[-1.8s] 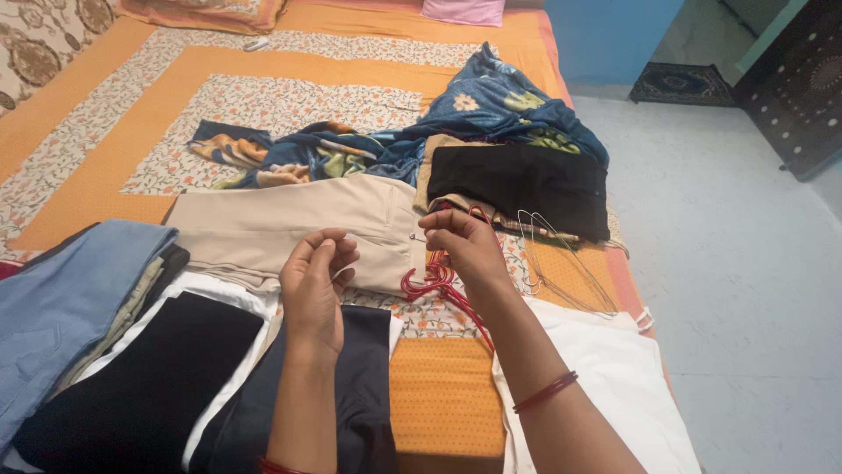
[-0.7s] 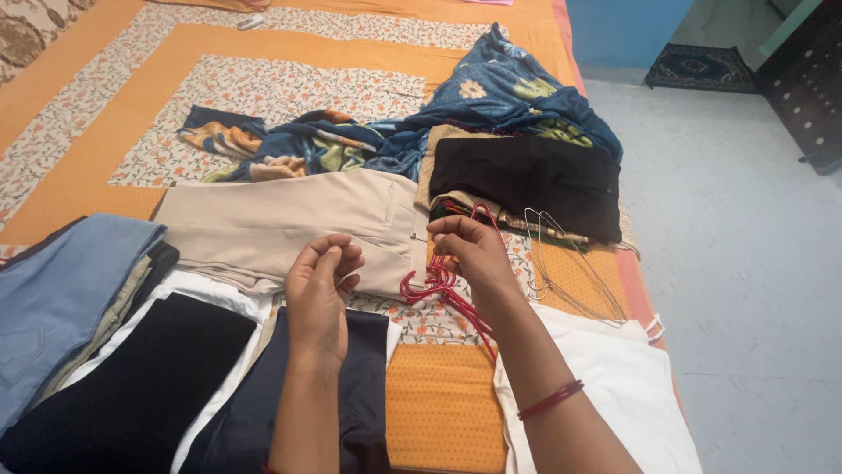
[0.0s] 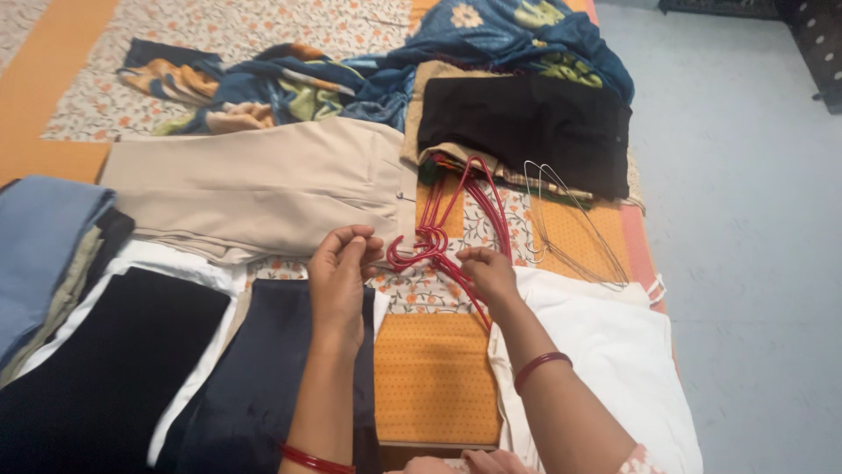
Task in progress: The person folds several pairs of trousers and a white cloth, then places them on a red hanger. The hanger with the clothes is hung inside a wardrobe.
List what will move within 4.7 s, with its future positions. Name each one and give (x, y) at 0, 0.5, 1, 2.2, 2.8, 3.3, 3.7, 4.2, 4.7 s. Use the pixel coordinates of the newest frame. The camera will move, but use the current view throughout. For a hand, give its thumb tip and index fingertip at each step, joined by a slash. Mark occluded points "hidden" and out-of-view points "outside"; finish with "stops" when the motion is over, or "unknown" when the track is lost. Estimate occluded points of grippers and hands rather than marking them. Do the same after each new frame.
red plastic hanger: (438, 244) (442, 256) (439, 260) (385, 246) (324, 336) (273, 377) (191, 367) (102, 391) (31, 418)
left hand: (360, 238)/(370, 231) (395, 269)/(401, 266) (390, 278)/(396, 273) (348, 266)/(359, 245) (287, 330)/(284, 307) (247, 359)/(256, 326) (152, 396)/(169, 375) (44, 421)/(78, 394) outside/(11, 423)
right hand: (466, 268)/(459, 258) (455, 305)/(465, 289) (457, 318)/(455, 313) (404, 300)/(391, 297) (346, 390)/(335, 387) outside/(275, 457) (285, 437)/(275, 431) (349, 334)/(347, 305) (347, 319)/(350, 284)

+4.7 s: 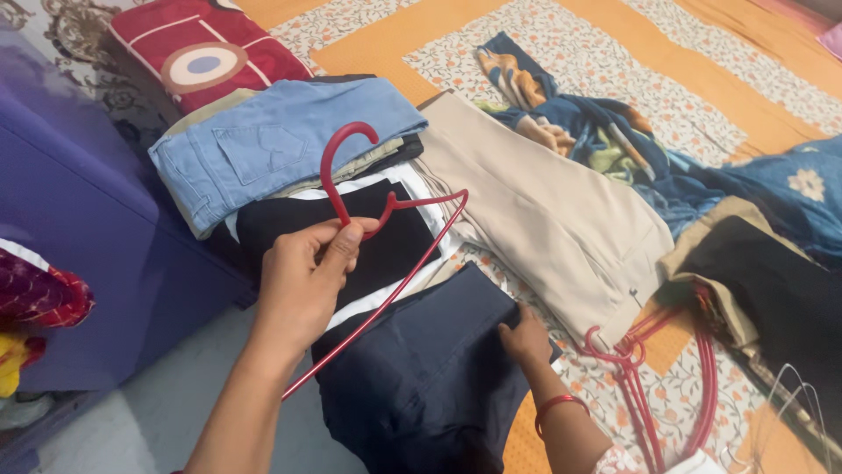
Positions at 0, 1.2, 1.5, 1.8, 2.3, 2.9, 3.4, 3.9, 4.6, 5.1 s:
red plastic hanger: (378, 230) (321, 224) (269, 238) (218, 244) (251, 229) (524, 105) hidden hidden hidden hidden
navy blue trousers: (421, 375) (406, 379) (380, 386) (370, 398) outside (406, 407) (434, 458) (585, 353) (502, 304) (529, 445)
left hand: (360, 224)/(375, 226) (296, 218)/(315, 220) (234, 235)/(266, 233) (169, 236)/(209, 233) (202, 210)/(240, 214) (392, 18)/(446, 110) unknown
right hand: (501, 327)/(522, 303) (433, 324)/(431, 320) (404, 342)/(402, 332) (407, 342)/(383, 347) (703, 468)/(527, 284) (652, 340)/(572, 236) (729, 157)/(625, 91) unknown

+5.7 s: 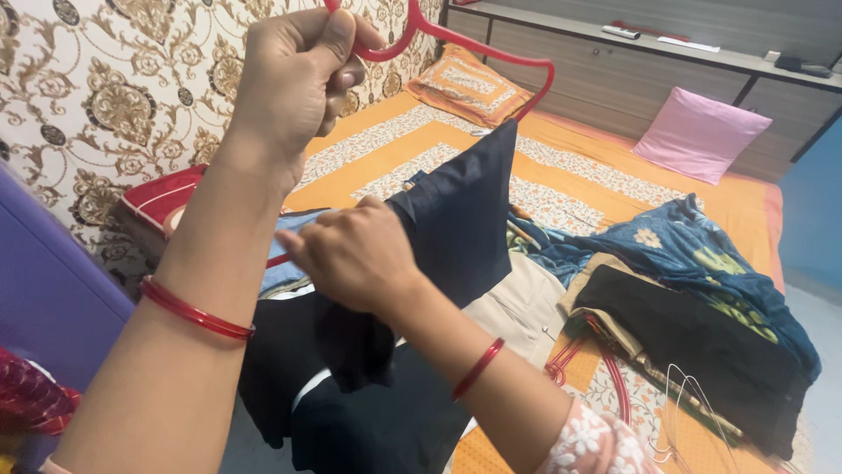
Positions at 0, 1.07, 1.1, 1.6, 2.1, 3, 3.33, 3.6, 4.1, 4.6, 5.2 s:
red plastic hanger: (388, 55) (352, 87) (353, 89) (363, 104) (385, 124) (371, 99) (373, 106) (367, 111) (340, 89) (323, 121) (311, 141)
navy blue trousers: (434, 250) (337, 282) (335, 284) (349, 264) (335, 299) (336, 288) (343, 290) (338, 298) (323, 297) (303, 300) (295, 272)
left hand: (348, 9)/(376, 51) (328, 45)/(351, 75) (328, 47)/(352, 76) (339, 74)/(361, 99) (375, 97)/(385, 119) (350, 69)/(365, 98) (353, 77)/(365, 104) (342, 80)/(357, 106) (310, 51)/(333, 79) (287, 92)/(310, 117) (287, 121)/(307, 141)
right hand: (285, 242)/(325, 262) (366, 219)/(362, 190) (376, 215)/(373, 189) (334, 260)/(372, 244) (324, 256)/(324, 235) (390, 225)/(399, 212) (418, 218)/(418, 220) (435, 199)/(430, 200) (428, 231)/(427, 237) (454, 329)/(454, 337) (444, 363)/(458, 356)

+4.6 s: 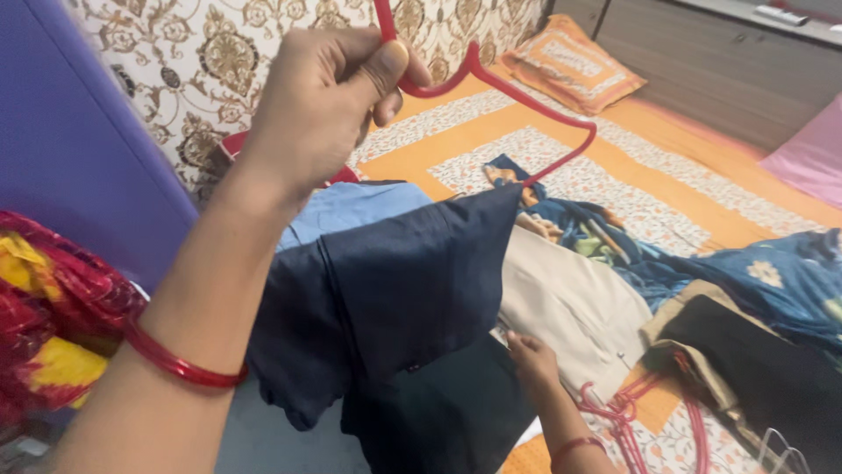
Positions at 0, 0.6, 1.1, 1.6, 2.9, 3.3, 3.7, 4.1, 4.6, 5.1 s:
red plastic hanger: (437, 91) (413, 112) (392, 114) (390, 117) (312, 36) outside (660, 202) (455, 22) (547, 143) (501, 117)
navy blue trousers: (379, 292) (371, 256) (366, 262) (366, 271) (191, 398) (225, 427) (252, 431) (280, 415) (291, 440) (283, 438)
black trousers: (441, 415) (441, 415) (441, 415) (430, 383) hidden hidden hidden hidden outside (479, 413)
left hand: (404, 50)/(422, 84) (391, 86)/(407, 112) (368, 86)/(384, 110) (365, 90)/(383, 114) outside/(300, 22) (347, 46)/(367, 55) (443, 90)/(460, 62) (471, 147)/(471, 120) (499, 109)/(520, 155) (452, 51)/(477, 105)
right hand: (511, 334)/(508, 340) (491, 364)/(507, 359) (504, 368)/(519, 360) (485, 357)/(476, 330) (474, 305)/(417, 108) (514, 229)/outside (438, 188)/outside (479, 155)/(511, 161) (455, 208)/(450, 173) (430, 191)/(431, 168)

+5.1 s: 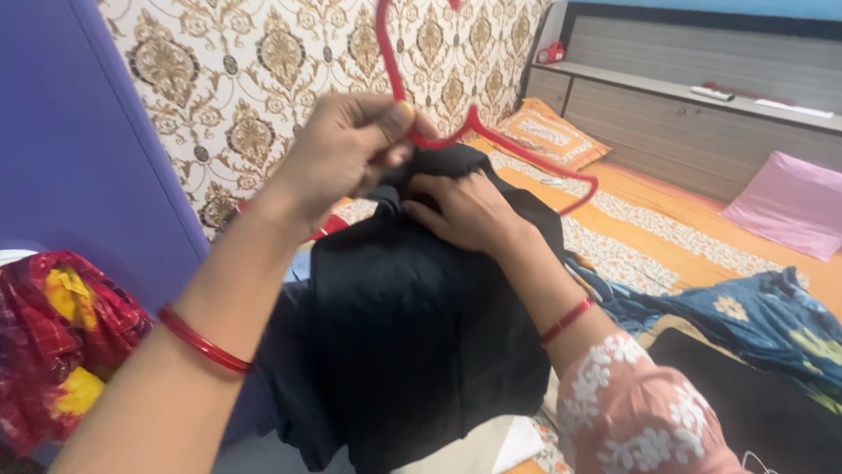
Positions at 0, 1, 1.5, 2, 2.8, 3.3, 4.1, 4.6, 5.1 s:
red plastic hanger: (445, 144) (324, 39) (381, 43) (414, 42) (363, 73) (365, 79) (357, 100) (367, 154) (373, 188)
navy blue trousers: (289, 375) (128, 331) (171, 329) (212, 326) (233, 347) (241, 344) (250, 337) (280, 348) (297, 347)
black trousers: (428, 323) (291, 272) (325, 275) (362, 272) (370, 296) (373, 293) (367, 290) (382, 306) (394, 312)
left hand: (409, 103)/(429, 137) outside/(171, 29) outside/(217, 35) (260, 2)/(273, 36) (319, 40)/(318, 75) (324, 48)/(327, 79) (320, 60)/(340, 95) (334, 129)/(351, 155) (346, 174)/(348, 197)
right hand: (408, 212)/(410, 196) (408, 179)/(413, 156) (427, 170)/(438, 162) (474, 147)/(475, 146) (485, 203)/(484, 211) (474, 242)/(472, 247) (467, 325)/(470, 327) (472, 358)/(472, 360) (468, 388)/(471, 389)

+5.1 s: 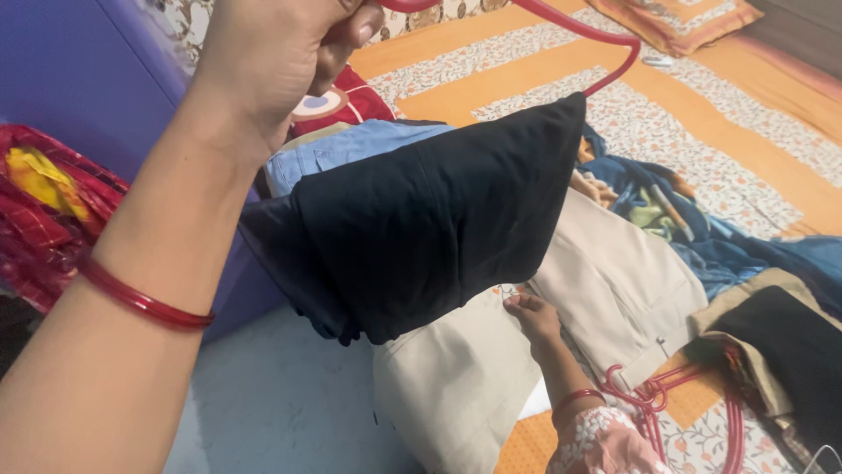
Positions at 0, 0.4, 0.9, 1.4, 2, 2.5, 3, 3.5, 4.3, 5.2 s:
red plastic hanger: (421, 7) (530, 11) (405, 11) (370, 18) (341, 13) (234, 37) (167, 63) outside hidden hidden
navy blue trousers: (287, 263) (311, 226) (324, 174) (301, 198) (253, 258) (140, 352) (65, 396) (108, 410) hidden hidden
black trousers: (434, 217) (435, 187) (417, 140) (392, 155) (367, 193) (293, 258) (228, 289) (180, 359) (153, 447) outside
light beige trousers: (454, 382) (454, 382) (454, 382) (454, 382) (464, 328) (434, 356) hidden hidden hidden outside
left hand: outside/(375, 21) outside/(360, 32) outside/(374, 10) outside/(342, 21) outside/(313, 15) outside/(209, 35) (89, 25)/(154, 62) outside unknown
right hand: (506, 304)/(509, 304) (512, 317)/(523, 307) (523, 326)/(532, 310) (515, 322)/(522, 315) (519, 314)/(508, 318) (489, 340)/(457, 328) (555, 256)/(497, 229) unknown

